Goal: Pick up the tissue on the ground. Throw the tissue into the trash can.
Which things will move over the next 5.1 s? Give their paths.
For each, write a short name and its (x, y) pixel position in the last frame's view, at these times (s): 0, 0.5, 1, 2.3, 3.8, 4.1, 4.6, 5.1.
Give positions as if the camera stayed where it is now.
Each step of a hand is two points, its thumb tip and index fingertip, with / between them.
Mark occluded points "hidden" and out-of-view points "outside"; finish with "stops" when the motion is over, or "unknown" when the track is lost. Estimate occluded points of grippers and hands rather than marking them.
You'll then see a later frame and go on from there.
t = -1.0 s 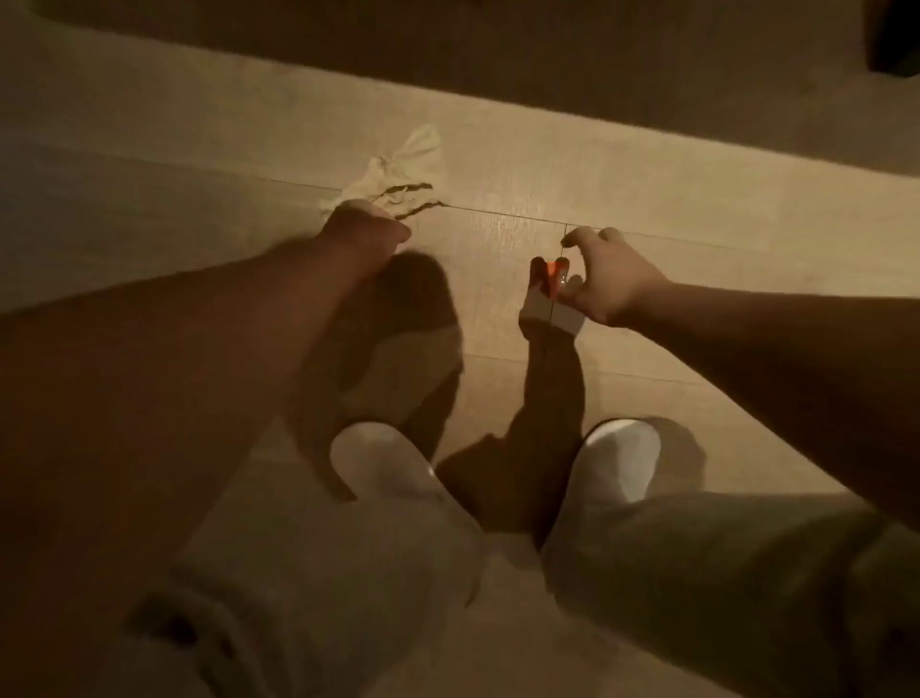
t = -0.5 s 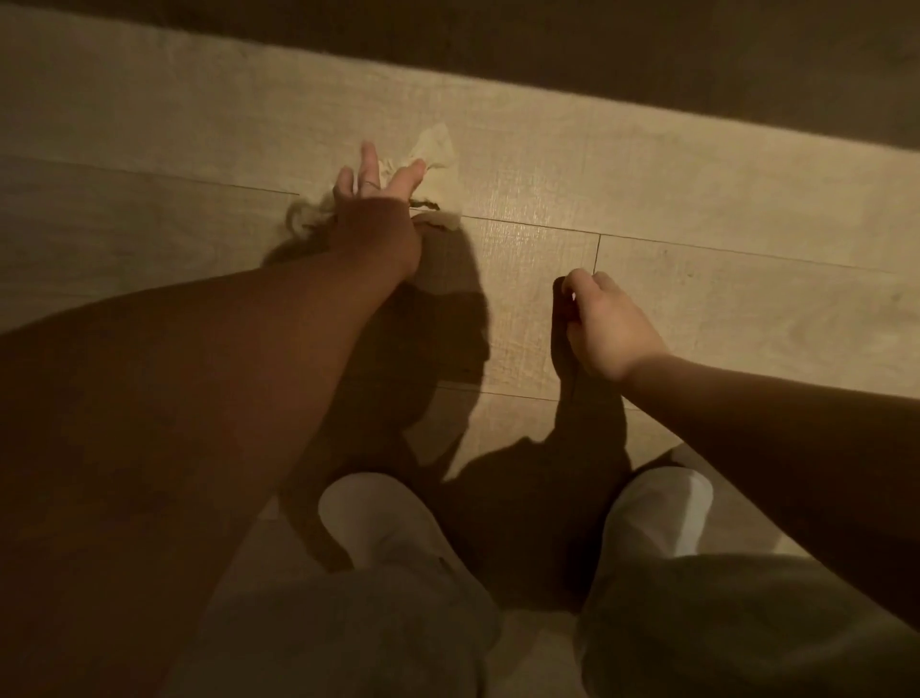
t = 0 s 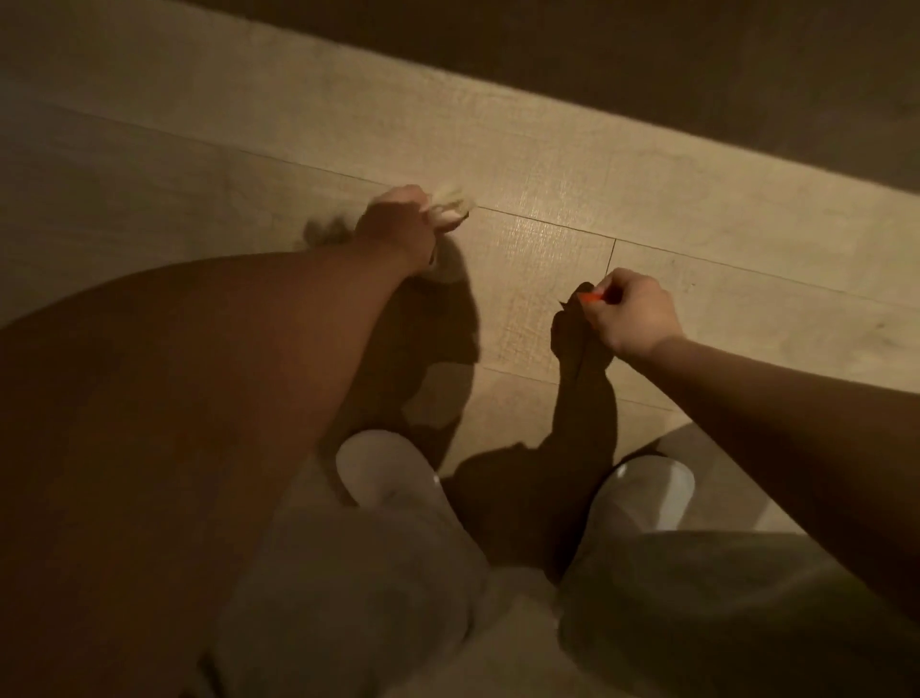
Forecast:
large crumpled tissue: (443, 212) outside hidden (30, 655) hidden outside outside outside
red-orange wrapper: (591, 298) (686, 648) hidden (41, 413) hidden outside outside outside
small crumpled tissue: hidden (21, 686) (21, 686) (27, 644) hidden hidden hidden hidden
left hand: (434, 216)/(429, 221) outside/(133, 570) unknown
right hand: (588, 297)/(592, 303) (695, 640)/outside unknown

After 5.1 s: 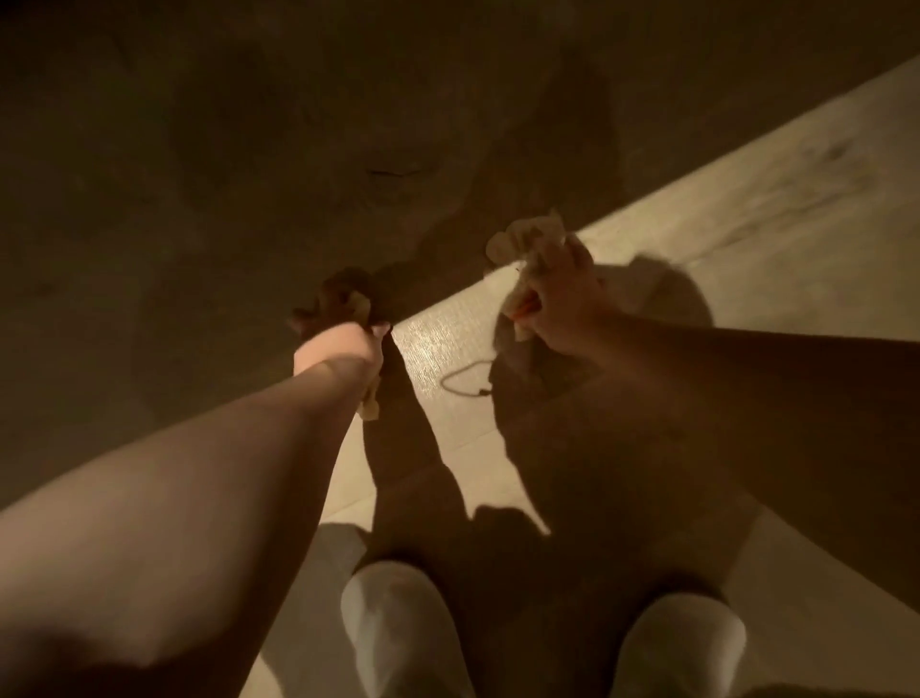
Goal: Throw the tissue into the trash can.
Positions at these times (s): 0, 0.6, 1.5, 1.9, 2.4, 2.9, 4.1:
large crumpled tissue: (367, 360) (365, 383) hidden hidden hidden hidden hidden
crumpled tissue: (520, 319) (519, 298) hidden hidden hidden hidden hidden
left hand: (381, 326)/(358, 322) (364, 338)/(340, 330) unknown
right hand: (522, 321)/(520, 273) (536, 305)/(529, 286) unknown

